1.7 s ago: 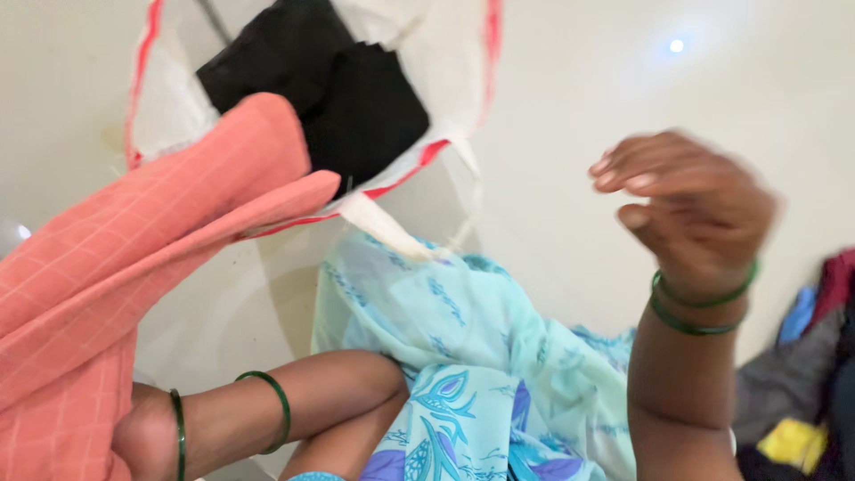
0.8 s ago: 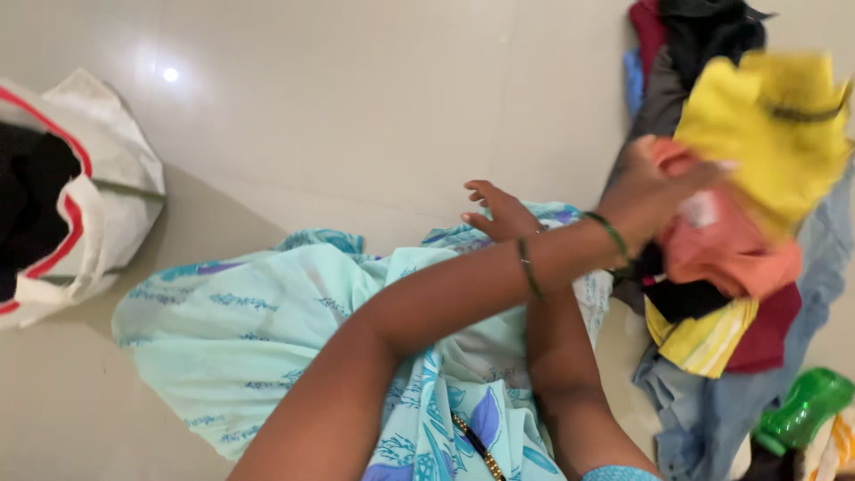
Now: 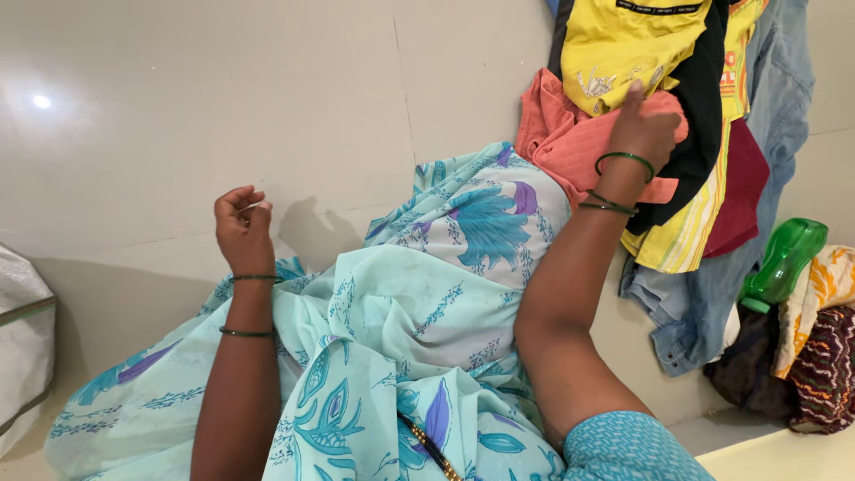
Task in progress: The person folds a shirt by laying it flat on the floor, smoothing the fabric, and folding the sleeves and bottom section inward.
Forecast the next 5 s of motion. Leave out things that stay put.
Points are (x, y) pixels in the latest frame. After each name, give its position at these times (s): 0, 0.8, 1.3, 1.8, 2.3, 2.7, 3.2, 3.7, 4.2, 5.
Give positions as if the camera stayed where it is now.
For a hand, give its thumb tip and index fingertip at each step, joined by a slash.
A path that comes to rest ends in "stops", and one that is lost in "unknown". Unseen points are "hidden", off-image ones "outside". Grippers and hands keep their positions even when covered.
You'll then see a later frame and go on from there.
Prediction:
coral long-sleeved shirt: (581, 144) (358, 105) (209, 180) (261, 145) (236, 119) (261, 167) (242, 78) (236, 69) (250, 86) (263, 100)
left hand: (262, 203)/(248, 190) (227, 190)/(241, 180) (173, 198)/(162, 175) (325, 173)/(304, 159) (29, 151)/(36, 168) outside outside (223, 197)/(199, 160) (239, 214)/(216, 206) (268, 181)/(201, 142)
right hand: (625, 86)/(661, 117) (416, 218)/(417, 214) (378, 119)/(383, 101) (371, 150)/(379, 125) (439, 86)/(447, 83) (560, 84)/(571, 68) unknown

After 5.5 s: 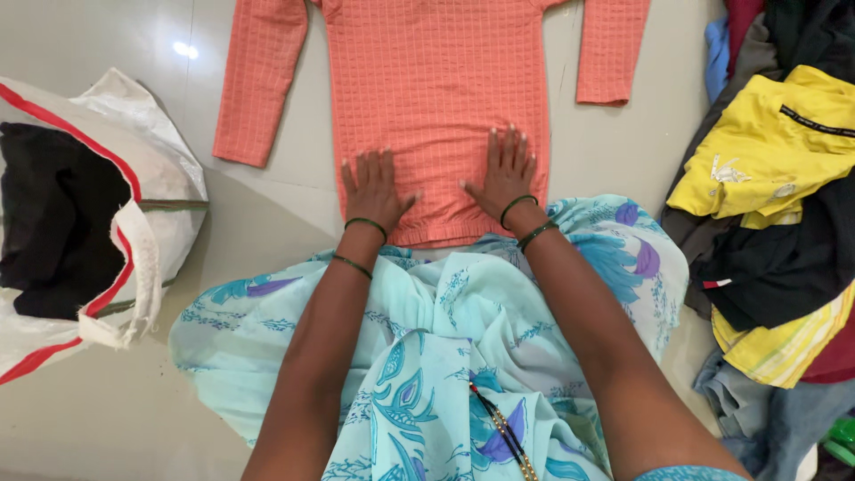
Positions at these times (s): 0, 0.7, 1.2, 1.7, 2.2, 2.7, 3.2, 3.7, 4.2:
coral long-sleeved shirt: (438, 100) (446, 119) (445, 121) (447, 112) (445, 117) (448, 127) stops
left hand: (419, 191)/(386, 143) (403, 149)/(366, 115) (401, 151)/(364, 117) (408, 160)/(373, 123) (412, 152)/(379, 109) (403, 147)/(366, 110) (406, 158)/(368, 124) (401, 147)/(370, 105) (410, 154)/(368, 103)
right hand: (465, 179)/(494, 131) (484, 119)/(514, 86) (488, 121)/(518, 86) (484, 134)/(512, 98) (465, 131)/(482, 87) (494, 108)/(523, 73) (495, 125)/(520, 89) (466, 120)/(485, 78) (484, 108)/(514, 69)

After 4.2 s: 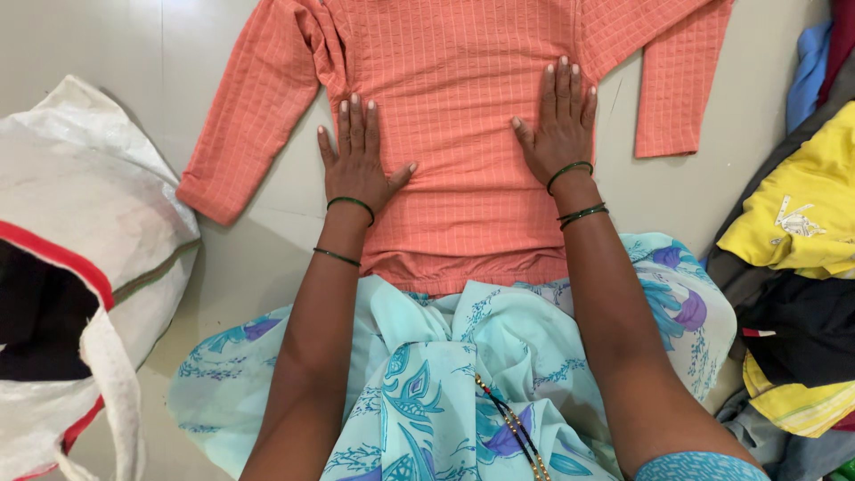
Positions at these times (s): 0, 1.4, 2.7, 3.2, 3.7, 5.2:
coral long-sleeved shirt: (461, 134) (484, 133) (429, 92) (456, 126) (461, 132) (458, 140)
left hand: (417, 167)/(368, 103) (292, 123)/(223, 122) (457, 219)/(437, 148) (417, 221)/(380, 131) (408, 232)/(376, 142) (352, 226)/(345, 203)
right hand: (511, 117)/(552, 68) (620, 70)/(664, 56) unknown

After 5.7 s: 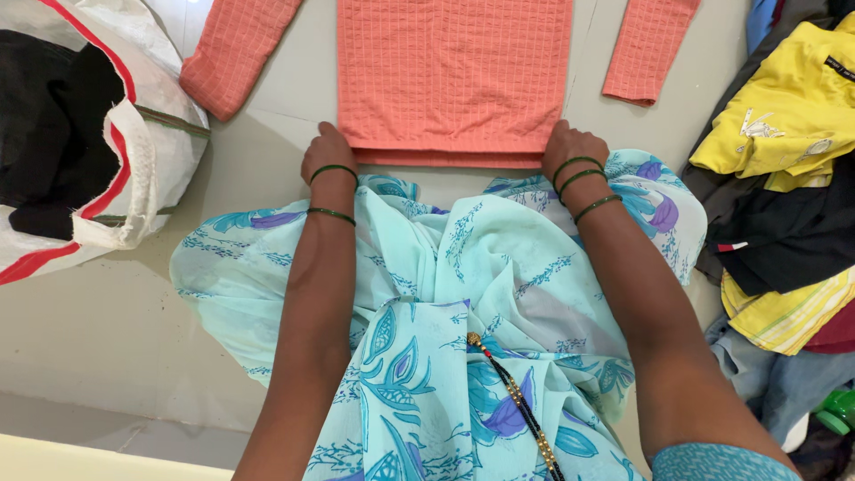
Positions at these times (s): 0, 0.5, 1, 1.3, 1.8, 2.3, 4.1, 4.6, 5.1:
coral long-sleeved shirt: (452, 69) (450, 73) (457, 64) (460, 57) (509, 52) (535, 52) (467, 47) (477, 12) outside
left hand: (339, 145)/(327, 137) (332, 150)/(320, 145) (404, 149)/(386, 107) (397, 140)/(385, 110) (444, 159)/(453, 143) (331, 94)/(291, 65) (362, 101)/(342, 62) (382, 103)/(352, 61) (377, 92)/(327, 46)
right hand: (556, 149)/(563, 143) (565, 152)/(571, 152) (523, 158)/(536, 117) (530, 142)/(542, 113) (583, 107)/(639, 76) (620, 105)/(671, 68) (549, 0)/outside unknown

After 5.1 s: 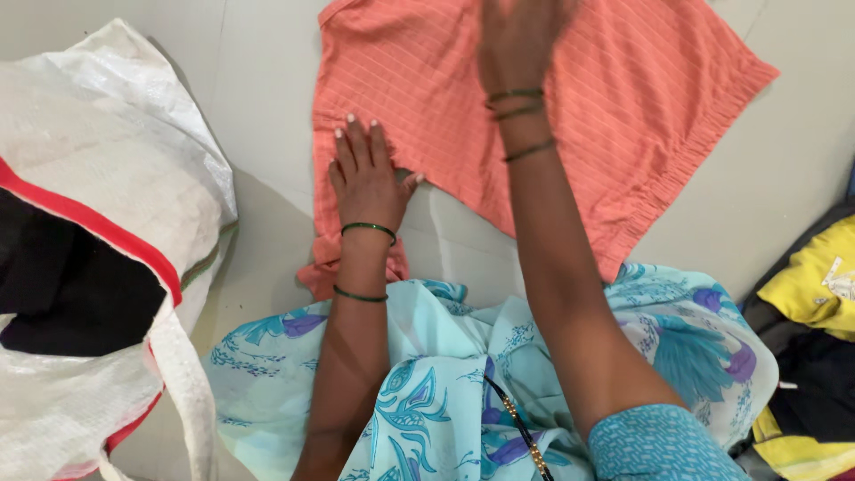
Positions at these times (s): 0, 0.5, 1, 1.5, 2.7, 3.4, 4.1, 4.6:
coral long-sleeved shirt: (548, 94) (502, 90) (503, 99) (497, 113) (497, 127) (492, 132) (497, 147) (503, 148)
left hand: (422, 178)/(372, 120) (410, 168)/(353, 109) (408, 163)/(362, 107) (399, 161)/(362, 115) (367, 149)/(340, 104) (372, 148)/(340, 103) (371, 139)/(336, 94) (371, 130)/(330, 92)
right hand: outside (636, 41)/(705, 19) (558, 76)/(619, 34) (591, 192)/(639, 154) (648, 191)/(672, 194) (614, 241)/(653, 216) (682, 182)/(705, 167) (656, 177)/(689, 171)

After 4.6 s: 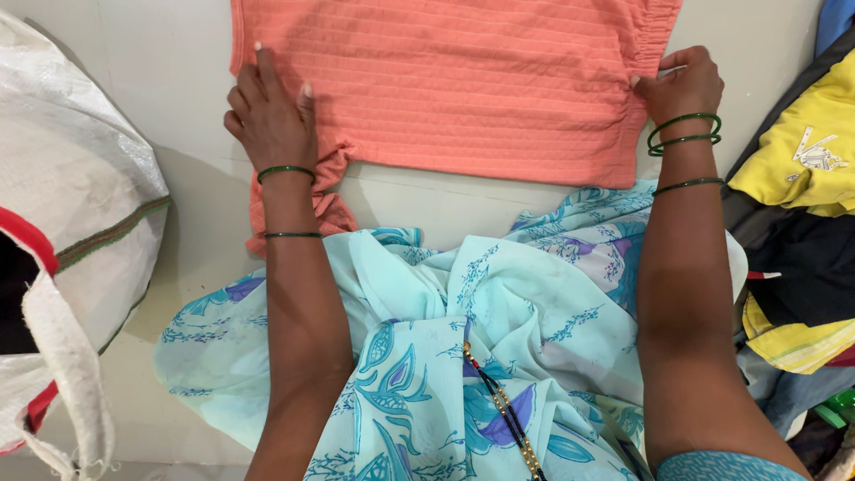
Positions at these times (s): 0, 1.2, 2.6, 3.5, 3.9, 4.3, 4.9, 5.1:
coral long-sleeved shirt: (457, 80) (453, 84) (446, 96) (474, 81) (461, 76) stops
left hand: (310, 80)/(261, 48) (315, 85)/(267, 49) (219, 226)/(211, 209) (277, 67)/(212, 10) (285, 140)/(249, 113) (243, 134)/(231, 121) (264, 171)/(230, 147) (270, 167)/(263, 151)
right hand: (633, 85)/(668, 70) (640, 85)/(683, 70) (613, 174)/(629, 176) (667, 93)/(661, 95) (619, 149)/(650, 147) (624, 150)/(657, 136) (629, 127)/(720, 65) (499, 123)/(504, 100)

